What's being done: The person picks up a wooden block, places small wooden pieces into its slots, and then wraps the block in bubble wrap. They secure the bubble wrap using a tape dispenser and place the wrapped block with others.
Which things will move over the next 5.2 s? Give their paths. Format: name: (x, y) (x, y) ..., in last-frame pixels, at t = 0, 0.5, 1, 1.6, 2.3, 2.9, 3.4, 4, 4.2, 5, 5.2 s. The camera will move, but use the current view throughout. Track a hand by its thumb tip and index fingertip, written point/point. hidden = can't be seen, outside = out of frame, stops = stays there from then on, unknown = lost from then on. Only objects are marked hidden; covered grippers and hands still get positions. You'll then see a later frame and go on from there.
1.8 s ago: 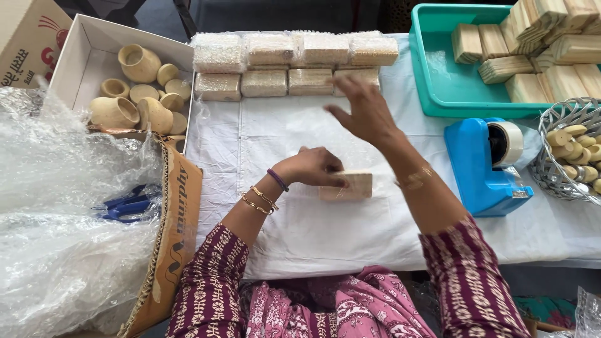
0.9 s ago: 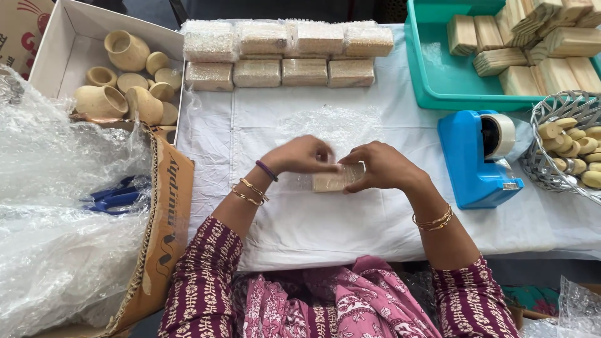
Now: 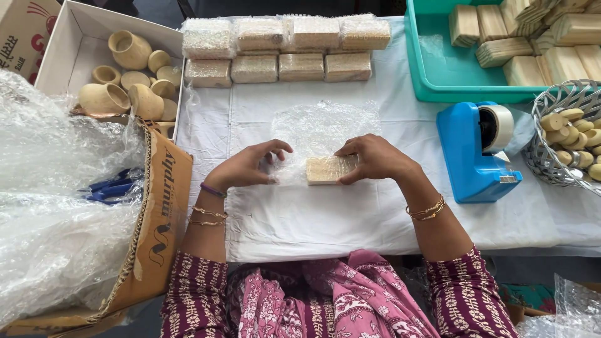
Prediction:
wooden block: (333, 170) (333, 170) (333, 170) (331, 151) (329, 140) (330, 135) (328, 126) (326, 112) (324, 109) (329, 120) (328, 125)
bubble wrap sheet: (326, 143) (327, 143) (324, 139) (329, 131) (329, 127) (329, 126) (328, 121) (326, 110) (324, 109) (330, 119) (328, 123)
left hand: (275, 180)/(289, 152) (283, 183)/(294, 152) (331, 195)/(330, 164) (318, 158)/(314, 142) (324, 145)/(315, 133) (324, 131)/(311, 104) (326, 141)/(323, 123) (324, 104)/(320, 101) (320, 98)/(317, 101) (322, 131)/(321, 114) (324, 133)/(326, 114)
right hand: (342, 184)/(338, 155) (342, 184)/(339, 155) (339, 186)/(336, 159) (342, 166)/(339, 145) (338, 151)/(340, 129) (331, 149)/(333, 121) (338, 130)/(333, 118) (330, 141)/(332, 96) (329, 132)/(331, 93) (336, 137)/(332, 105) (339, 129)/(337, 113)

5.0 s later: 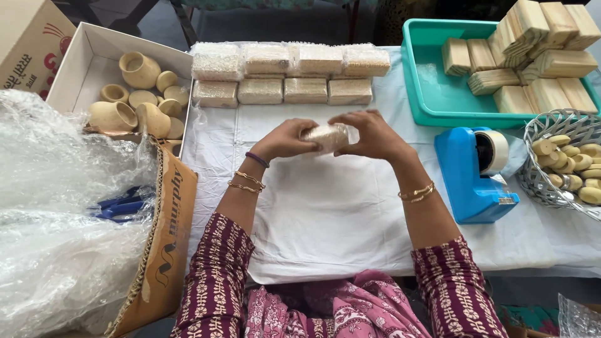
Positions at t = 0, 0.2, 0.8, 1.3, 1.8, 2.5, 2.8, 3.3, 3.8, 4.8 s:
left hand: (319, 150)/(318, 133) (322, 152)/(323, 133) (322, 153)/(321, 148) stops
right hand: (334, 156)/(330, 125) (336, 147)/(334, 132) (334, 156)/(331, 148) (336, 155)/(330, 143) (374, 137)/(379, 125) (506, 183)/(509, 184) (506, 199)/(516, 198) (482, 216)/(484, 216) (330, 124)/(336, 127) (323, 169)/(340, 131)

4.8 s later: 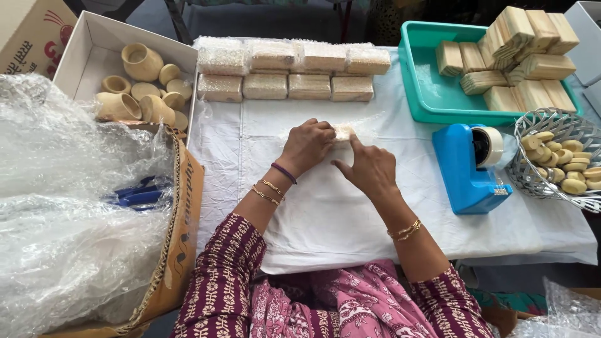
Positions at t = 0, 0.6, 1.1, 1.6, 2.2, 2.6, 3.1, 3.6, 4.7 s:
left hand: (332, 144)/(330, 141) (321, 144)/(331, 136) (325, 146)/(327, 122) (325, 147)/(322, 139) (327, 146)/(319, 144) (328, 145)/(321, 142) (329, 143)/(326, 132) (326, 145)/(330, 126) (324, 145)/(326, 112)
right hand: (330, 164)/(348, 128) (495, 167)/(505, 171) (499, 175)/(504, 183) (506, 203)/(518, 202) (497, 209)/(498, 210) (373, 152)/(375, 153) (334, 131)/(339, 133) (331, 135)/(347, 134) (333, 149)/(348, 129)

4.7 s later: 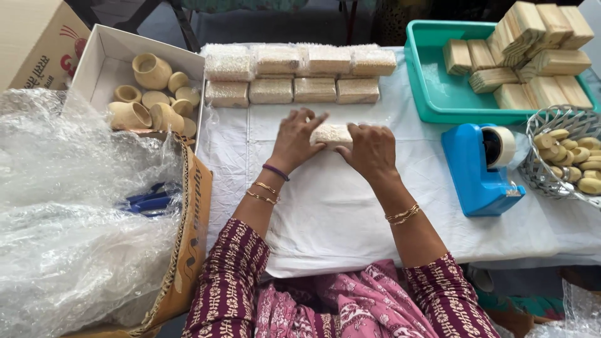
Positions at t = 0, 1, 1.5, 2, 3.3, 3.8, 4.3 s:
bubble wrap sheet: (332, 135) (323, 114) (327, 124) (328, 125) (330, 138) stops
left hand: (327, 147)/(328, 114) (315, 109)/(326, 108) (304, 90)/(289, 56) (293, 91)/(299, 89) (327, 120)/(325, 120) (318, 112)/(334, 111) (331, 118)/(332, 118)
right hand: (336, 150)/(351, 131) (313, 144)/(341, 116) (322, 145)/(326, 119) (323, 149)/(331, 115) (339, 133)/(337, 128) (333, 143)/(329, 128) (332, 145)/(338, 125)

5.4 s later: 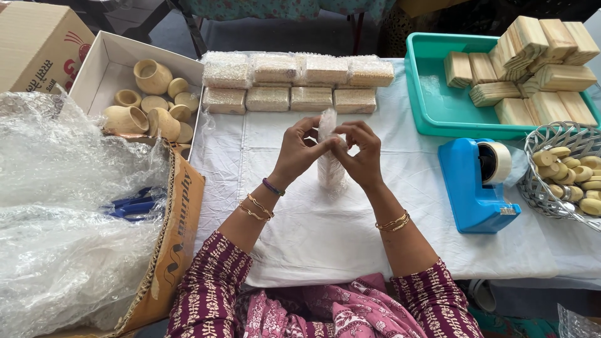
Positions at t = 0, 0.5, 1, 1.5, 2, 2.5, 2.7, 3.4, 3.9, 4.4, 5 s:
bubble wrap sheet: (330, 154) (332, 151) (328, 158) (328, 154) (330, 157) (330, 163) (329, 164) (333, 162) (331, 166) (332, 167) (332, 171)
left hand: (336, 139)/(331, 123) (323, 131)/(325, 127) (324, 132)/(328, 128) (325, 131)/(324, 117) (326, 133)/(324, 118) (328, 137)/(330, 137) (330, 138)/(329, 123) (321, 131)/(326, 118) (330, 142)/(332, 138) (331, 144)/(331, 138) (331, 149)/(332, 144)
right hand: (330, 141)/(334, 132) (337, 132)/(344, 133) (331, 140)/(336, 134) (329, 141)/(336, 118) (338, 138)/(343, 133) (343, 138)/(337, 136) (333, 141)/(337, 123) (337, 137)/(338, 130) (336, 147)/(335, 139) (338, 148)/(336, 139) (335, 160)/(336, 144)

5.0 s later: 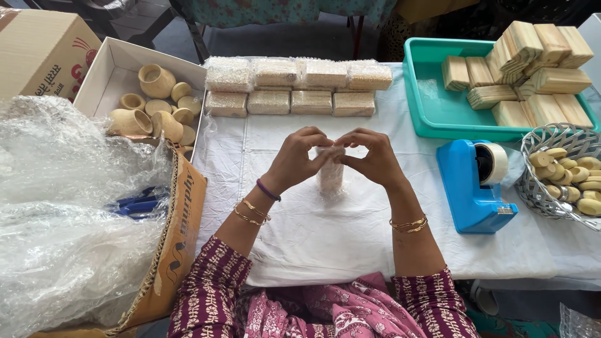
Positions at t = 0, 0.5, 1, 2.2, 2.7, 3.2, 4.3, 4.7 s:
left hand: (330, 149)/(331, 144) (336, 162)/(335, 154) (331, 152)/(340, 135) (345, 170)/(352, 155) (345, 168)/(351, 152) (346, 169)/(354, 152) (342, 160)/(348, 158) (326, 147)/(332, 134)
right hand: (334, 160)/(335, 144) (337, 162)/(334, 152) (337, 164)/(337, 161) (502, 198)/(507, 198) (504, 218)/(505, 221) (367, 193)/(366, 193) (340, 169)/(353, 187) (329, 187)/(354, 154)

